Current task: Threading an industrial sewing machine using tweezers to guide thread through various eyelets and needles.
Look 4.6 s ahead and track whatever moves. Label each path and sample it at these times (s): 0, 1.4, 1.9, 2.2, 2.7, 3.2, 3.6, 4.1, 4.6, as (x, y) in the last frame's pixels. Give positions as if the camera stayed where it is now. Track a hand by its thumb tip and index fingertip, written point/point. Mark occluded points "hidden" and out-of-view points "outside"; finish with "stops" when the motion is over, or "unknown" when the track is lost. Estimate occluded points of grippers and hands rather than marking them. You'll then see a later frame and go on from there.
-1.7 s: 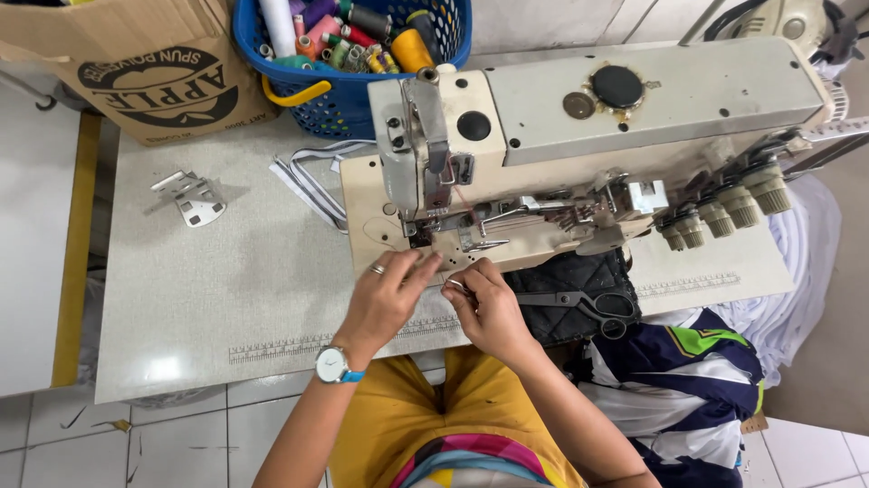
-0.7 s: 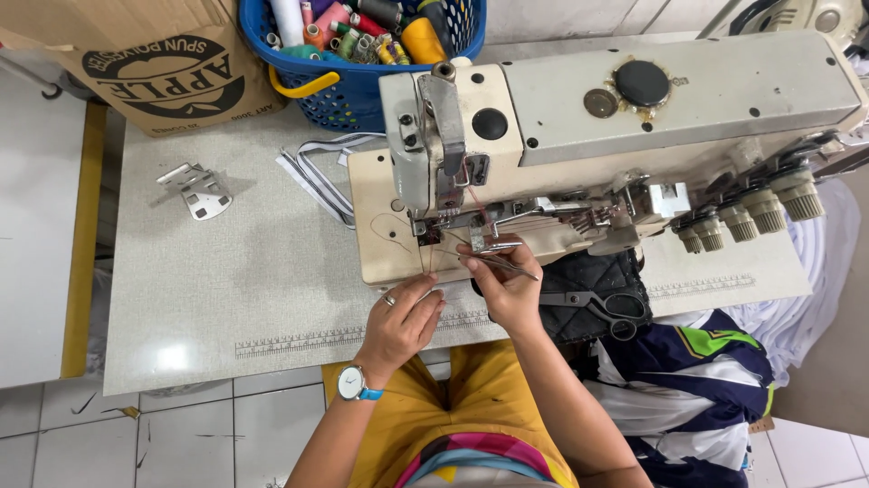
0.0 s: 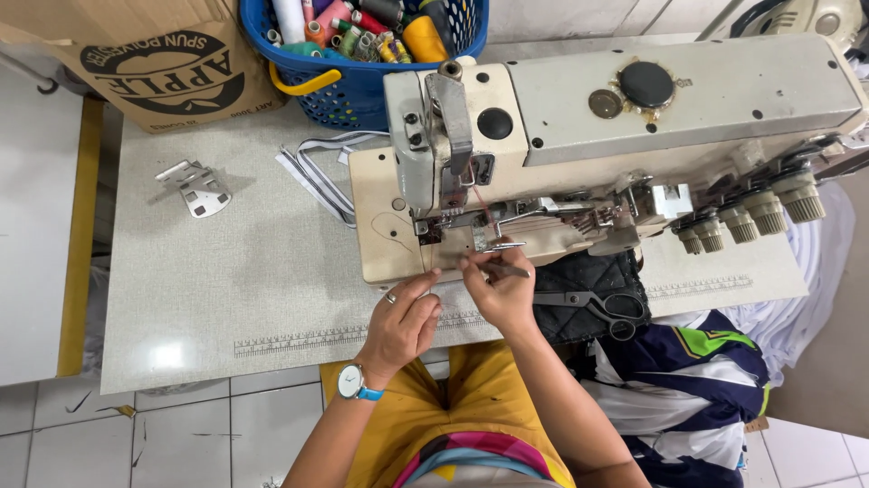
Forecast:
metal tweezers: (497, 268) (534, 314) (504, 317) (501, 313) (493, 293) (483, 255) stops
left hand: (440, 306)/(439, 300) (443, 292)/(447, 288) (432, 277)/(450, 281) (432, 276)/(449, 281) (374, 285)/(394, 279) (337, 294)/(349, 301) stops
right hand: (464, 264)/(478, 262) (499, 310)/(517, 305) (466, 307)/(481, 314) (464, 300)/(476, 309) (469, 280)/(479, 289) (458, 240)/(463, 246) stops

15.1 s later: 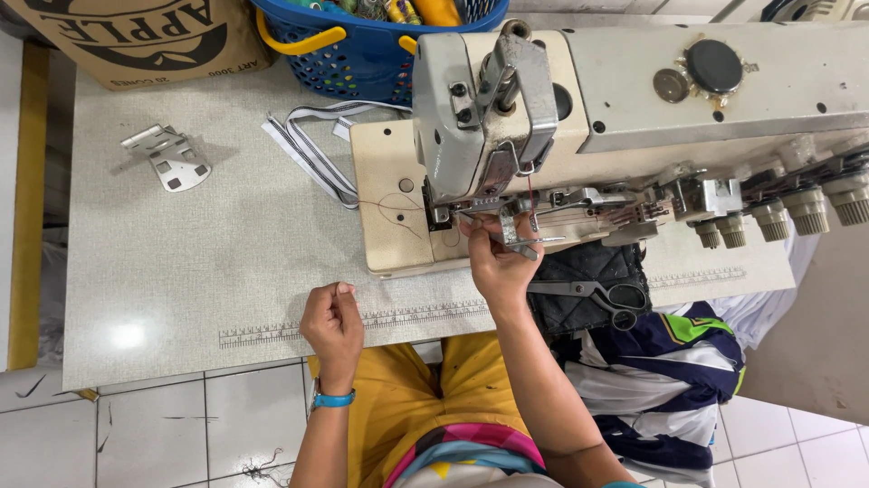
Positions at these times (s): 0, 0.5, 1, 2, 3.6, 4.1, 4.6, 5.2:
metal tweezers: (505, 241) (505, 241) (500, 240) (506, 244) (509, 238) (509, 241) (398, 299) (410, 186)
thin red thread: (448, 240) (447, 239) (440, 233) (438, 227) (455, 233) (453, 229) (454, 217) (454, 217)
right hand: (471, 225)/(483, 231) (471, 226)/(482, 230) (473, 222)/(481, 228) (488, 232)/(490, 238) (481, 223)/(511, 227) (484, 230)/(495, 226) (407, 349)/(416, 325) (438, 315)/(441, 303)

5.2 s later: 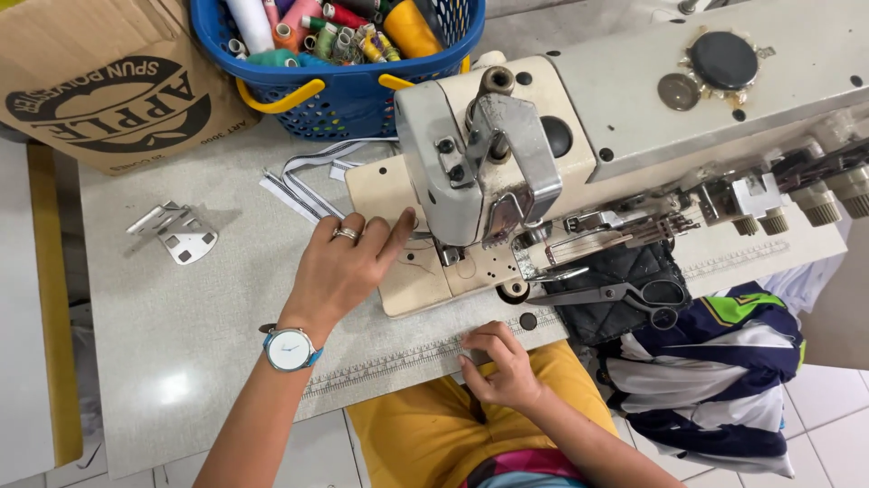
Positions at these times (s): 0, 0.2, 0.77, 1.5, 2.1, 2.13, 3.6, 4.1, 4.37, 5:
metal tweezers: (411, 236) (419, 234) (425, 237) (342, 247) (362, 245) (361, 248) (543, 373) (527, 373) (514, 353) (555, 348)
thin red thread: (459, 264) (452, 261) (451, 255) (404, 245) (415, 248) (416, 250) (443, 260) (439, 263) (446, 277) (441, 286)
left hand: (372, 226)/(408, 212) (391, 219)/(415, 216) (400, 219)/(416, 224) (302, 243)/(332, 237) (384, 257)/(371, 232) (391, 255)/(378, 229) (425, 255)/(419, 253) (426, 254)/(414, 232) (442, 272)/(428, 274) (434, 313)/(441, 314)
right hand: (464, 356)/(465, 344) (465, 355)/(466, 343) (465, 354)/(467, 343) (467, 354)/(467, 343) (464, 354)/(466, 345) (464, 354)/(466, 346) (565, 358)/(531, 363) (542, 367)/(492, 355) (518, 371)/(506, 328) (521, 348)/(502, 334)

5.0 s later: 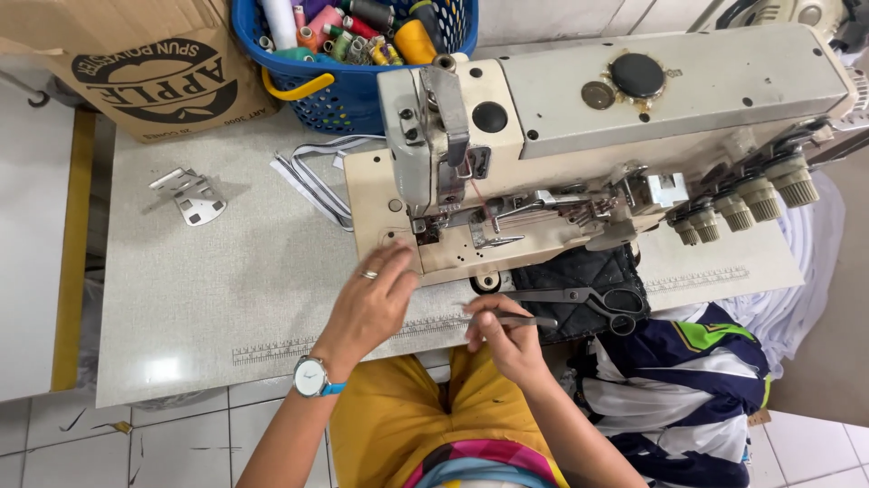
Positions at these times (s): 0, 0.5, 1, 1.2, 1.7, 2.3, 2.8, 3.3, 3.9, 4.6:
metal tweezers: (511, 320) (492, 268) (485, 254) (484, 257) (480, 298) (457, 313) (446, 326) (473, 319) (443, 284) (428, 278)
thin red thread: (414, 248) (420, 255) (412, 248) (408, 249) (380, 236) (374, 237) (376, 237) (418, 237) (421, 261) (416, 254)
left hand: (408, 277)/(414, 280) (418, 291)/(420, 293) (416, 295)/(420, 296) (417, 296)/(419, 297) (367, 282)/(366, 254) (333, 257)/(332, 250) (342, 246)/(339, 240) (416, 242)/(414, 237) (420, 289)/(420, 289) (406, 293)/(403, 300)
right hand: (481, 316)/(467, 305) (459, 266)/(471, 256) (450, 247)/(464, 241) (449, 245)/(460, 244) (456, 298)/(467, 295) (443, 315)/(432, 315) (434, 329)/(423, 330) (458, 322)/(448, 321) (438, 249)/(433, 249) (432, 250)/(433, 252)

